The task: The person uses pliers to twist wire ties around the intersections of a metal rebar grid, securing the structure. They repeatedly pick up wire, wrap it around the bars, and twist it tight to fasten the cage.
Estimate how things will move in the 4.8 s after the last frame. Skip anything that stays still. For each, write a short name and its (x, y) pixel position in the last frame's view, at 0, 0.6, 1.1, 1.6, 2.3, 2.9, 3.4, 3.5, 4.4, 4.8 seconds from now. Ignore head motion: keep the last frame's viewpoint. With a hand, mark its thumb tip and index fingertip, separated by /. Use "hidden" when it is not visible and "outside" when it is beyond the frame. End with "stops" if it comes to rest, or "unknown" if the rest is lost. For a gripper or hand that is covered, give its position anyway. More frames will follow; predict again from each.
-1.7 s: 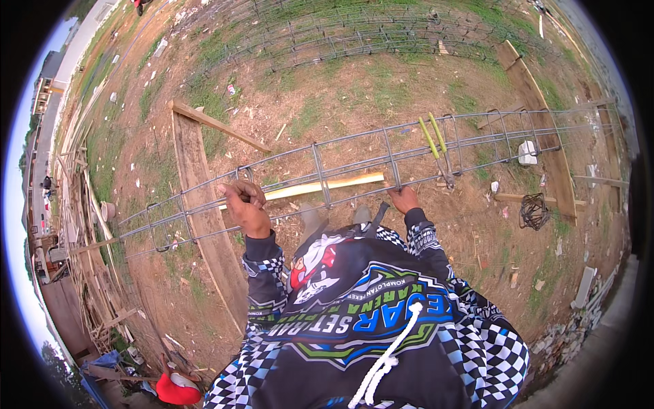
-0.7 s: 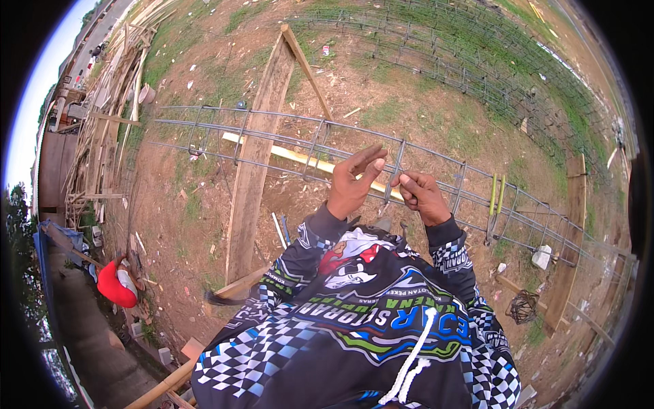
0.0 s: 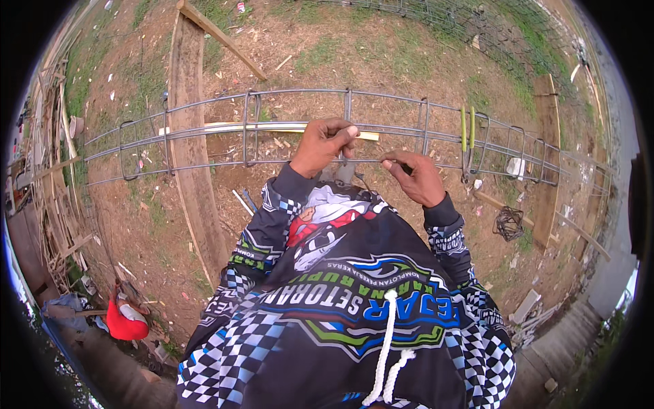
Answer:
thin tie wire: (370, 160) (418, 141) (427, 111) (428, 109) (426, 105) (427, 99) (413, 109) (413, 106) (416, 112) (416, 106)
left hand: (358, 134)/(360, 139) (403, 128)/(400, 127) (420, 101)/(412, 103) (429, 103)/(419, 99) (409, 108)/(420, 101) (414, 113)/(421, 104) (409, 114)/(417, 107) stops
right hand: (388, 165)/(387, 159) (429, 144)/(428, 151) (437, 129)/(441, 132) (432, 128)/(435, 127) (444, 109)/(446, 110) (438, 96)/(442, 95) (413, 112)/(416, 112) (416, 108)/(419, 107) (423, 123)/(424, 120) (420, 122)/(422, 121)

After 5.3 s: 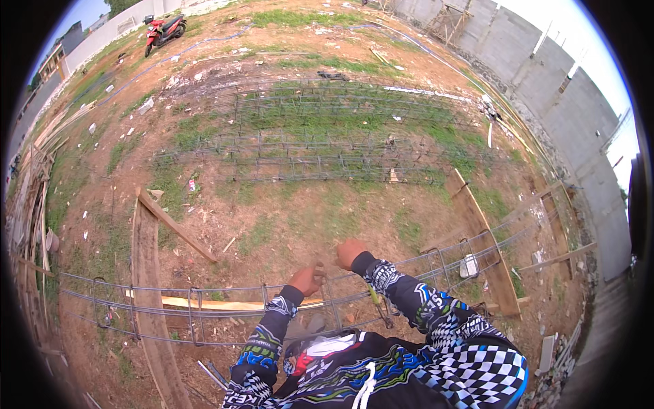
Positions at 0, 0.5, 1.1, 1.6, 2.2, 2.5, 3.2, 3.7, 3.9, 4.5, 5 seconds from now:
pliers with yellow-green handles: (378, 302) (378, 302) (382, 285) (355, 250) (331, 244) (335, 245) (336, 239) (341, 240) (344, 241) (341, 243) (340, 245)
left hand: (322, 278)/(325, 271) (323, 281)/(328, 275) (324, 281)/(324, 272) (322, 282)/(321, 263) (322, 283)/(318, 263) (321, 286)/(318, 260) (320, 287)/(320, 264) (356, 199)/(330, 192) (366, 198)/(352, 197) (381, 265)/(375, 255) (342, 189)/(337, 206)
right hand: (334, 264)/(341, 260) (352, 247)/(351, 254) (386, 268)/(386, 263) (354, 245)/(351, 215) (324, 221)/(321, 218) (335, 216)/(335, 225) (332, 226)/(333, 231) (314, 225)/(327, 216) (324, 227)/(336, 214) (322, 258)/(330, 246) (312, 228)/(320, 223)

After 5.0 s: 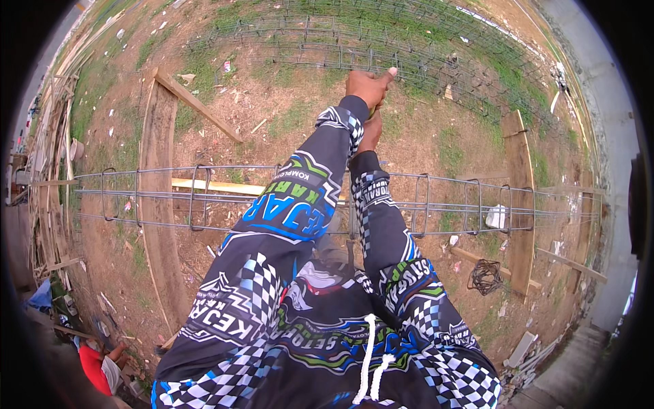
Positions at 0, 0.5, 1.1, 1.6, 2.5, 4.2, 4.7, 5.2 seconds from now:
pliers with yellow-green handles: (372, 112) (357, 154) (364, 132) (362, 120) (365, 131) (365, 246) (401, 244) (421, 307)
left hand: (392, 74)/(382, 92) (399, 113)/(386, 128) (396, 86)/(383, 102) (398, 83)/(383, 95) (386, 94)/(377, 106) (258, 270)/(265, 273) (259, 270)/(265, 271) (392, 248)/(386, 265)
right hand: (347, 111)/(358, 109) (341, 146)/(342, 135) (348, 122)/(350, 118) (343, 121)/(349, 124) (340, 129)/(348, 124) (354, 258)/(360, 252) (389, 255)/(390, 249) (414, 314)/(413, 310)

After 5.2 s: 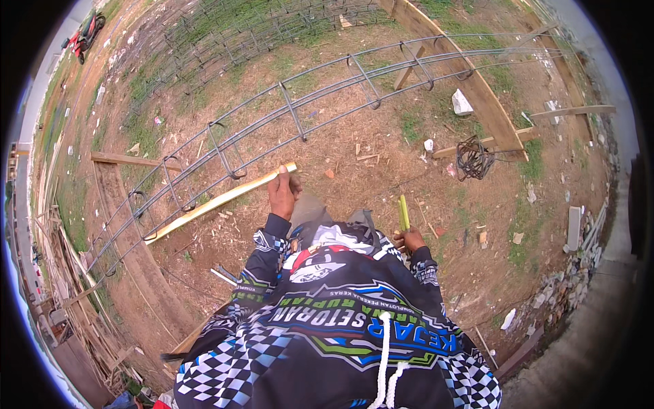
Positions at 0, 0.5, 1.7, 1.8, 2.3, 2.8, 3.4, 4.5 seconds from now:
pliers with yellow-green handles: (406, 222) (429, 167) (435, 61) (433, 61) (454, 88) (415, 104) (413, 106) (440, 54)
left hand: (283, 167)/(293, 187) (369, 105)/(359, 109) (361, 106)/(357, 111) (369, 115)/(372, 122) (376, 87)/(385, 105) (417, 80)/(412, 90) (417, 82)/(413, 92) (382, 63)/(379, 61)
right hand: (401, 234)/(400, 230) (430, 177)/(428, 171) (442, 69)/(445, 53) (441, 69)/(443, 51) (468, 100)/(462, 99) (424, 111)/(422, 109) (422, 114)/(421, 114) (399, 74)/(398, 82)

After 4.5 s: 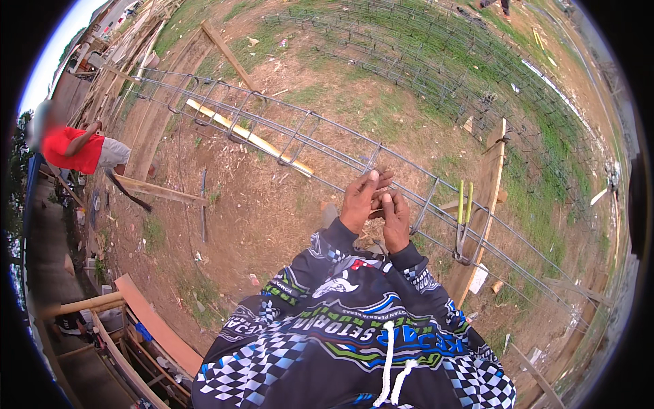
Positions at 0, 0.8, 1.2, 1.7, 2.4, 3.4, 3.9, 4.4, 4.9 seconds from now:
thin tie wire: (382, 196) (359, 167) (382, 155) (385, 155) (390, 159) (393, 169) (390, 168) (394, 162) (395, 158)
left hand: (371, 171)/(384, 168) (357, 147)/(351, 148) (384, 147)/(385, 147) (390, 151)/(387, 149) (385, 159)/(384, 156) (378, 165)/(389, 160) (379, 166)/(391, 160) (382, 164)/(392, 158) (386, 165)/(393, 158)
right hand: (385, 194)/(379, 199) (368, 167)/(371, 172) (377, 166)/(380, 169) (376, 167)/(377, 167) (392, 162)/(397, 167) (394, 174)/(392, 176) (394, 174)/(390, 172) (395, 173)/(399, 166) (399, 178)/(407, 175)

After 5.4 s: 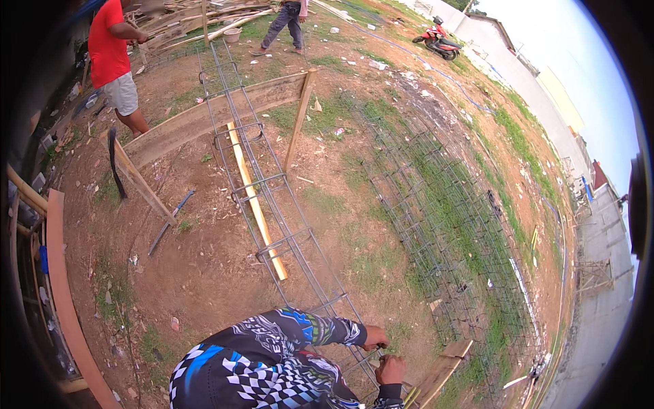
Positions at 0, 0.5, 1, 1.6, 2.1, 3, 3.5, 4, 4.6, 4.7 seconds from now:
pliers with yellow-green handles: (412, 398) (412, 398) (412, 398) (412, 398) (412, 398) outside (412, 362) (405, 348) (410, 334) (411, 332)
left hand: (373, 346)/(381, 346) (368, 344)/(376, 344) (367, 343)/(372, 340) (367, 340)/(379, 333) (365, 338)/(377, 333) (364, 342)/(371, 337) (364, 340)/(369, 337) (363, 342)/(369, 337) (382, 330)/(388, 323) (417, 312)/(413, 304)
right hand: (381, 363)/(382, 360) (389, 343)/(388, 342) (371, 351)/(375, 351) (382, 331)/(385, 334) (393, 378)/(410, 383) (434, 406)/(432, 406) (415, 357)/(427, 357) (412, 347)/(419, 342) (424, 320)/(413, 325) (422, 318)/(413, 324)

